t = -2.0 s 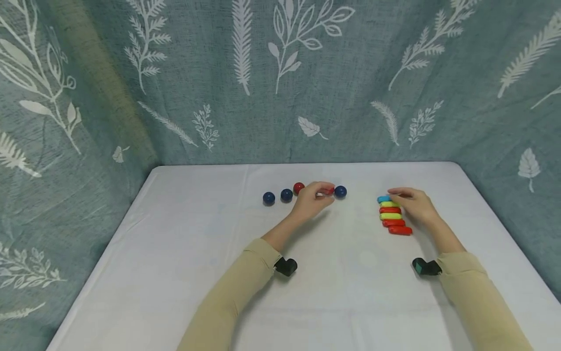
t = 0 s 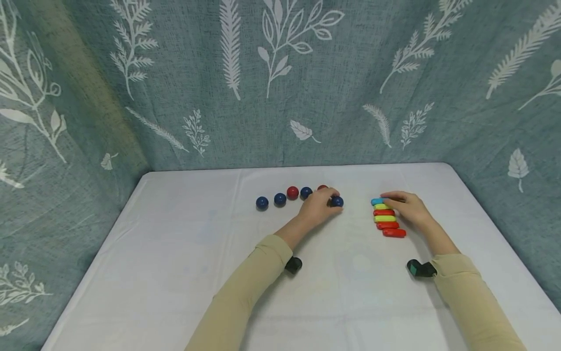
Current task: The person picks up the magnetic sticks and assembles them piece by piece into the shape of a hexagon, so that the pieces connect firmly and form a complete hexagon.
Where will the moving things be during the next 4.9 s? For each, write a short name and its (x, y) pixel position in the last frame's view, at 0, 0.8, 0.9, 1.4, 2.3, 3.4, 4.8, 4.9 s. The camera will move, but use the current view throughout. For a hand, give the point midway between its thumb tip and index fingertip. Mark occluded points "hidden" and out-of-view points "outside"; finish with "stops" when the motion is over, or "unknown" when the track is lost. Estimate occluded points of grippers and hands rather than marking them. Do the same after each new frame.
dark blue magnetic ball: (337, 202) (318, 230) (312, 234) (286, 249) (267, 269) stops
light blue magnetic stick: (379, 201) (379, 201) (379, 201) (379, 201) (379, 200) (356, 198) (294, 260) (291, 262)
left hand: (328, 201) (310, 228) (304, 233) (280, 248) (261, 268) stops
right hand: (369, 197) (368, 197) (368, 197) (369, 197) (368, 197) (344, 197) (281, 259) (278, 260)

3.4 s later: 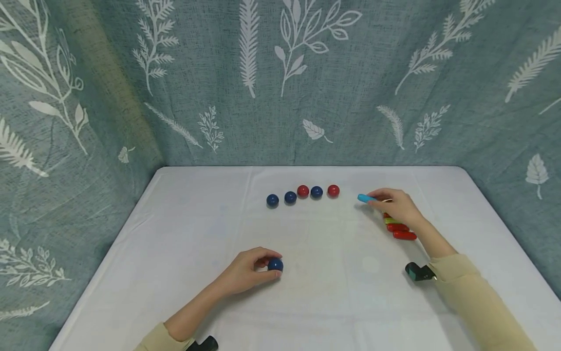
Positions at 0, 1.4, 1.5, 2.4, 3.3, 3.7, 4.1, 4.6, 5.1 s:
light blue magnetic stick: (366, 199) (302, 258) (300, 259) (295, 260) stops
red magnetic ball: (333, 191) (333, 191) (333, 191) (333, 191) (333, 191) (333, 191) (333, 191) (327, 209) (318, 242)
right hand: (354, 198) (290, 256) (287, 257) (283, 257) (327, 191) (324, 189) (320, 191) (314, 209) (305, 242)

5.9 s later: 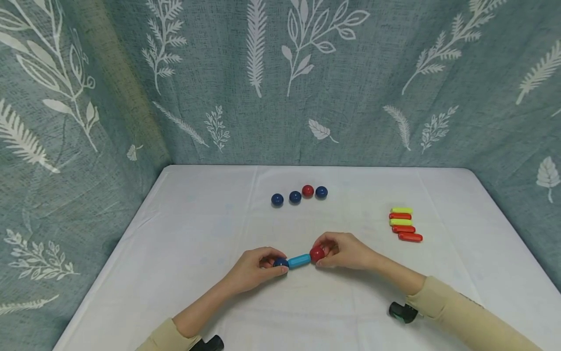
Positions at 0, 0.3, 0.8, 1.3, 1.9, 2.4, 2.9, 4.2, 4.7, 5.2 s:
yellow magnetic stick: (401, 210) (401, 210) (401, 210) (401, 210) (399, 209) (398, 205) (362, 218) (335, 251) (331, 250) (330, 250)
left hand: (275, 261) (275, 261) (299, 253) (308, 252) (307, 252) (307, 252) (307, 252) (307, 252) stops
right hand: (304, 254) (303, 253) (305, 252) (313, 248) (383, 205) (381, 204) (345, 217) (319, 249) (315, 249) (316, 205)

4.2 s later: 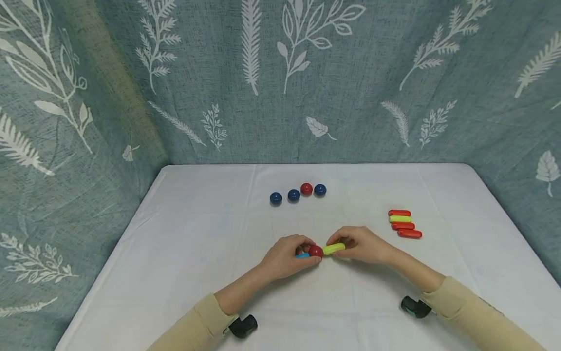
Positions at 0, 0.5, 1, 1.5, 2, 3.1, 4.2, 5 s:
red magnetic ball: (316, 253) (312, 250) (311, 250) (310, 251) (310, 251) (301, 249) hidden hidden
yellow magnetic stick: (334, 249) (330, 248) (328, 248) (328, 248) (328, 249) (320, 246) (316, 246) (312, 248)
dark blue magnetic ball: (320, 190) (320, 190) (320, 190) (320, 190) (321, 193) (336, 240) (329, 243) (325, 245)
left hand: (306, 251) (312, 250) (310, 249) (310, 249) (310, 250) (302, 248) (315, 243) (313, 244)
right hand: (318, 247) (314, 247) (315, 203) (310, 189) (308, 193) (321, 240) (318, 242) (380, 205)

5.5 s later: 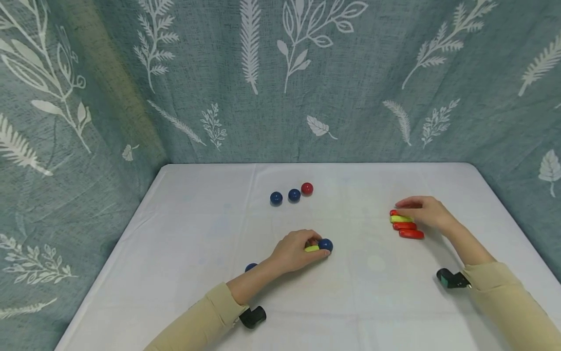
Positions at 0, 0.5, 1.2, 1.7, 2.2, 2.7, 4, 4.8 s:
dark blue magnetic ball: (252, 269) (252, 269) (251, 269) (249, 270) (247, 271) (239, 275) stops
dark blue magnetic ball: (325, 246) (325, 245) (324, 246) (323, 247) (320, 246) (312, 245) stops
red magnetic stick: (396, 213) (395, 207) (348, 241) (342, 244) (338, 245) (331, 246) stops
red magnetic ball: (307, 189) (307, 189) (307, 189) (307, 189) (307, 189) (307, 189) (326, 208) (347, 239)
right hand: (382, 207) (376, 207) (330, 240) (324, 242) (323, 245) (316, 230) (310, 208) (330, 239)

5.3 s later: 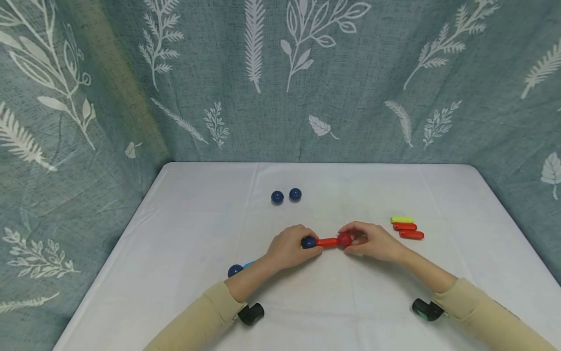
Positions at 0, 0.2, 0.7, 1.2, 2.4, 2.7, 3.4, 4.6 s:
dark blue magnetic ball: (235, 271) (235, 272) (234, 273) (231, 274) (222, 276) (221, 276) (217, 278) (202, 283)
light blue magnetic stick: (249, 264) (251, 264) (253, 264) (250, 265) (241, 268) (240, 268) (237, 269) (221, 274)
red magnetic ball: hidden (269, 253) (271, 256) (269, 257) (261, 259) (259, 259) (255, 259) (240, 264)
yellow magnetic stick: hidden hidden (284, 252) (281, 252) (273, 253) (272, 253) hidden (258, 256)
dark blue magnetic ball: (309, 243) (312, 243) hidden hidden hidden hidden hidden (274, 248)
red magnetic stick: (327, 243) (326, 242) (330, 243) (328, 242) (320, 243) (318, 243) (315, 243) hidden
red magnetic ball: (345, 240) (343, 241) (344, 240) (341, 241) (333, 242) (332, 241) (328, 241) (313, 240)
yellow magnetic stick: (402, 219) (402, 219) (402, 219) (403, 218) (356, 235) (350, 237) (345, 239) (331, 240)
left hand: (308, 244) (313, 243) (329, 239) (328, 240) (321, 240) (320, 240) (317, 238) (313, 240)
right hand: (330, 239) (329, 240) (333, 240) (375, 216) (339, 234) (333, 237) (333, 238) (294, 194)

